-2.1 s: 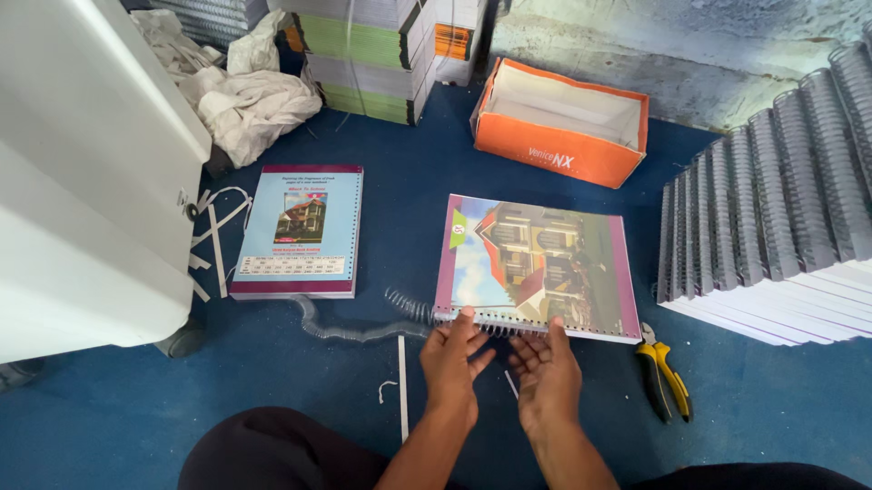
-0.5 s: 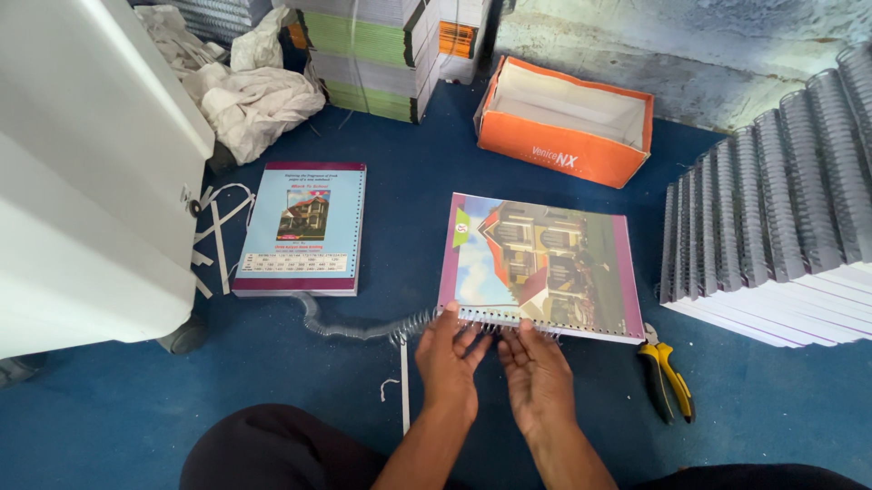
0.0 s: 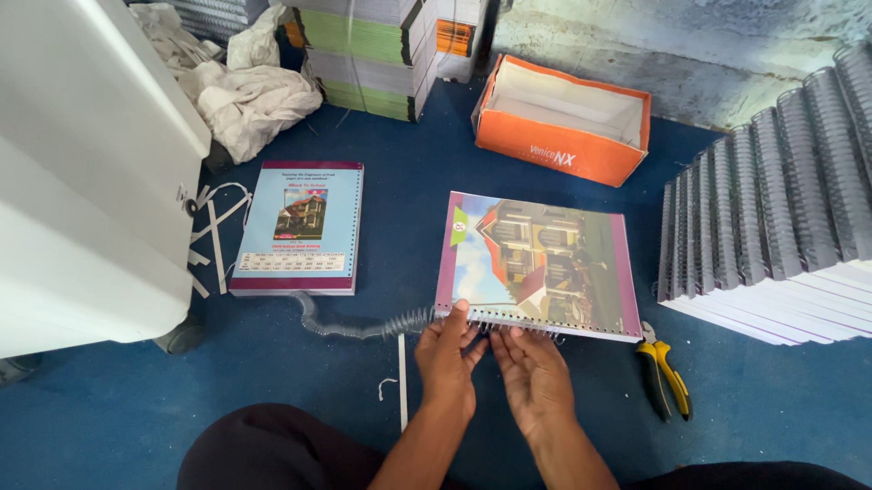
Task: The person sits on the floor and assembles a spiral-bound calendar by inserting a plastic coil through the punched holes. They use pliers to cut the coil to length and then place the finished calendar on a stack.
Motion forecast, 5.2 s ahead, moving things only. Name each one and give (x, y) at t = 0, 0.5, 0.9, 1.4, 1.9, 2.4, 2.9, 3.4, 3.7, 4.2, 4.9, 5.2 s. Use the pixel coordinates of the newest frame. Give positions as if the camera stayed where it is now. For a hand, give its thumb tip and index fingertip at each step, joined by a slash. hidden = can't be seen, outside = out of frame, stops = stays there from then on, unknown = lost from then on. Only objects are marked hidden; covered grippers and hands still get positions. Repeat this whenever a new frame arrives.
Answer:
left hand: (460, 304)/(456, 320) (463, 309)/(457, 319) (471, 318)/(467, 316) (472, 309)/(464, 323) (465, 313)/(464, 316) (455, 309)/(455, 318) (476, 316)/(474, 310) (460, 310)/(467, 313) (455, 312)/(452, 317) (443, 311)/(451, 310) (475, 315)/(472, 310) (478, 313)/(473, 316)
right hand: (516, 330)/(523, 316) (532, 324)/(524, 320) (532, 313)/(521, 324) (576, 328)/(543, 330) (571, 315)/(543, 328) (577, 315)/(541, 322) (543, 315)/(531, 324) (530, 325)/(529, 321) (538, 318)/(530, 321) (535, 317)/(529, 326) (554, 313)/(539, 323) (548, 327)/(545, 323)

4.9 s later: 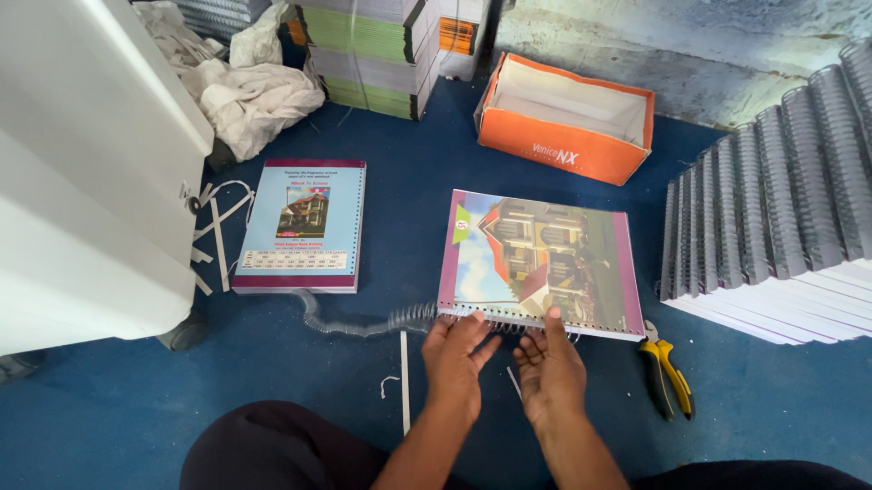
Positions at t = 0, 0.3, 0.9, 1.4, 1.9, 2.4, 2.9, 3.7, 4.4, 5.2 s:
left hand: (475, 314)/(472, 308) (478, 311)/(473, 314) (458, 311)/(462, 310) (464, 299)/(467, 311) (497, 304)/(492, 318) (447, 309)/(453, 305) (449, 295)/(455, 311) (453, 304)/(462, 302) (481, 312)/(477, 309) (464, 301)/(460, 317)
right hand: (554, 311)/(539, 321) (548, 325)/(545, 321) (572, 325)/(548, 324) (562, 325)/(548, 324) (574, 325)/(542, 325) (578, 321)/(554, 326) (550, 323)/(546, 316) (535, 315)/(529, 323) (539, 314)/(529, 327) (530, 322)/(522, 317)

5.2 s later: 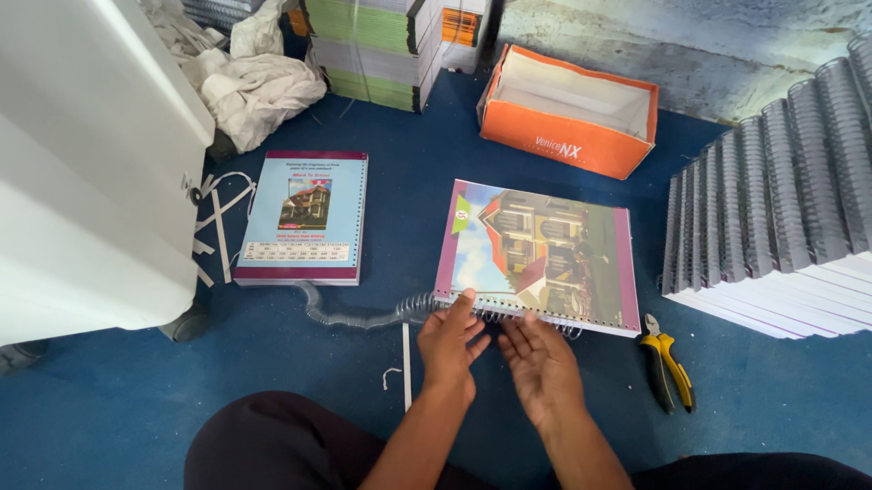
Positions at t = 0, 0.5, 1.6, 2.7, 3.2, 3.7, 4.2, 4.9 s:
left hand: (468, 294)/(463, 310) (459, 299)/(460, 303) (489, 309)/(485, 308) (467, 292)/(469, 303) (480, 295)/(468, 306) (468, 299)/(464, 305) (454, 294)/(458, 299) (451, 296)/(458, 296)
right hand: (533, 316)/(525, 311) (533, 310)/(528, 322) (585, 316)/(555, 321) (566, 318)/(560, 316) (556, 316)/(545, 310) (559, 306)/(542, 316) (542, 310)/(536, 313) (539, 306)/(529, 318)

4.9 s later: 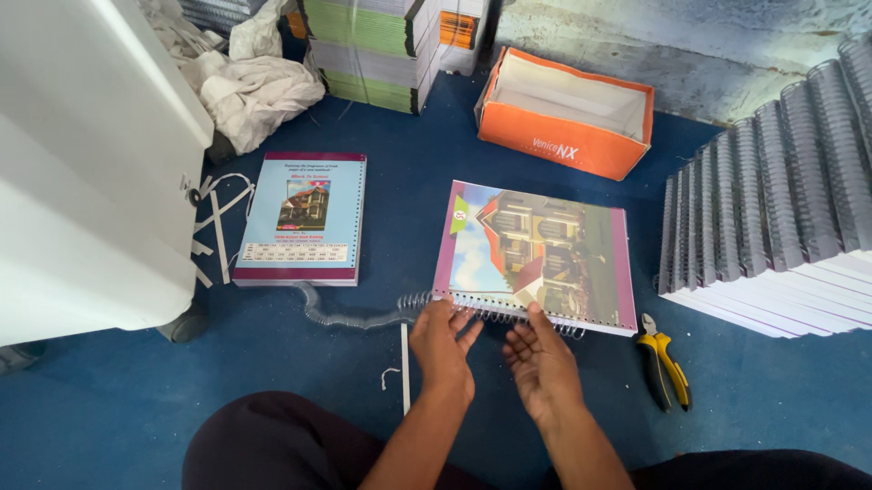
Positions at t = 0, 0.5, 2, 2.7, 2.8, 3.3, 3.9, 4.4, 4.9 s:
left hand: (446, 297)/(453, 297) (447, 292)/(455, 297) (482, 305)/(480, 299) (470, 292)/(472, 302) (463, 298)/(466, 294) (466, 293)/(464, 306) (479, 296)/(474, 305) (453, 290)/(450, 307) (452, 292)/(455, 306)
right hand: (534, 307)/(524, 319) (535, 313)/(532, 314) (591, 311)/(562, 318) (570, 313)/(560, 311) (572, 309)/(557, 312) (548, 316)/(549, 312) (534, 313)/(533, 310) (537, 317)/(535, 309) (548, 309)/(537, 317)

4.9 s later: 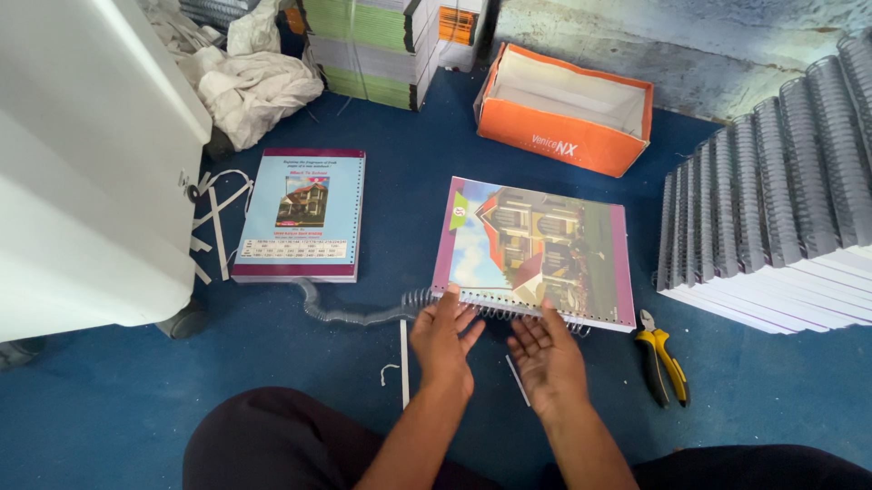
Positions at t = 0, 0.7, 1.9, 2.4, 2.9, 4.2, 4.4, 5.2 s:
left hand: (451, 289)/(455, 303) (484, 293)/(475, 304) (471, 295)/(468, 293) (466, 301)/(457, 306) (463, 296)/(459, 297) (450, 293)/(455, 297) (456, 296)/(454, 301) (461, 288)/(457, 305)
right hand: (547, 306)/(535, 314) (563, 308)/(545, 309) (590, 307)/(565, 326) (597, 304)/(573, 312) (579, 316)/(567, 316) (557, 312)/(554, 315) (561, 304)/(550, 315) (544, 313)/(536, 311)

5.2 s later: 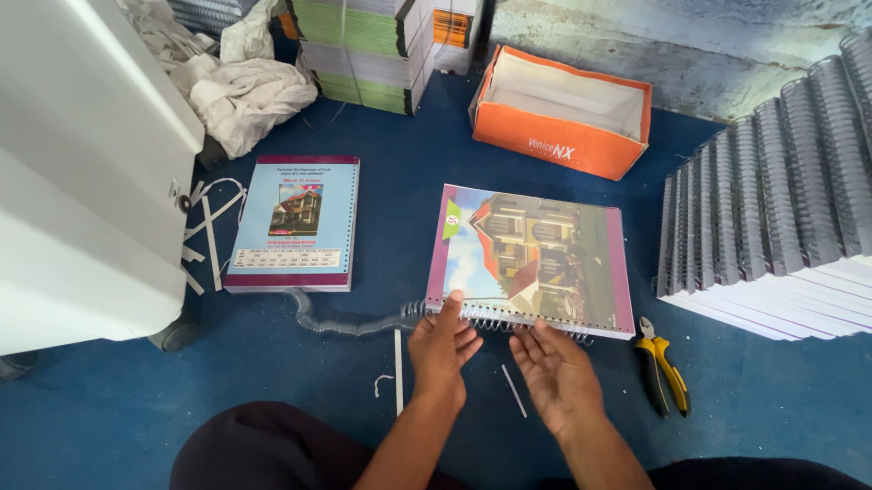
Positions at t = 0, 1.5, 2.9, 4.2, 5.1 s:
left hand: (457, 296)/(453, 314) (468, 308)/(475, 310) (442, 300)/(446, 308) (467, 299)/(466, 313) (451, 303)/(455, 308)
right hand: (542, 322)/(535, 319) (553, 317)/(547, 324) (602, 325)/(575, 327) (547, 323)/(547, 322) (543, 315)/(532, 320)

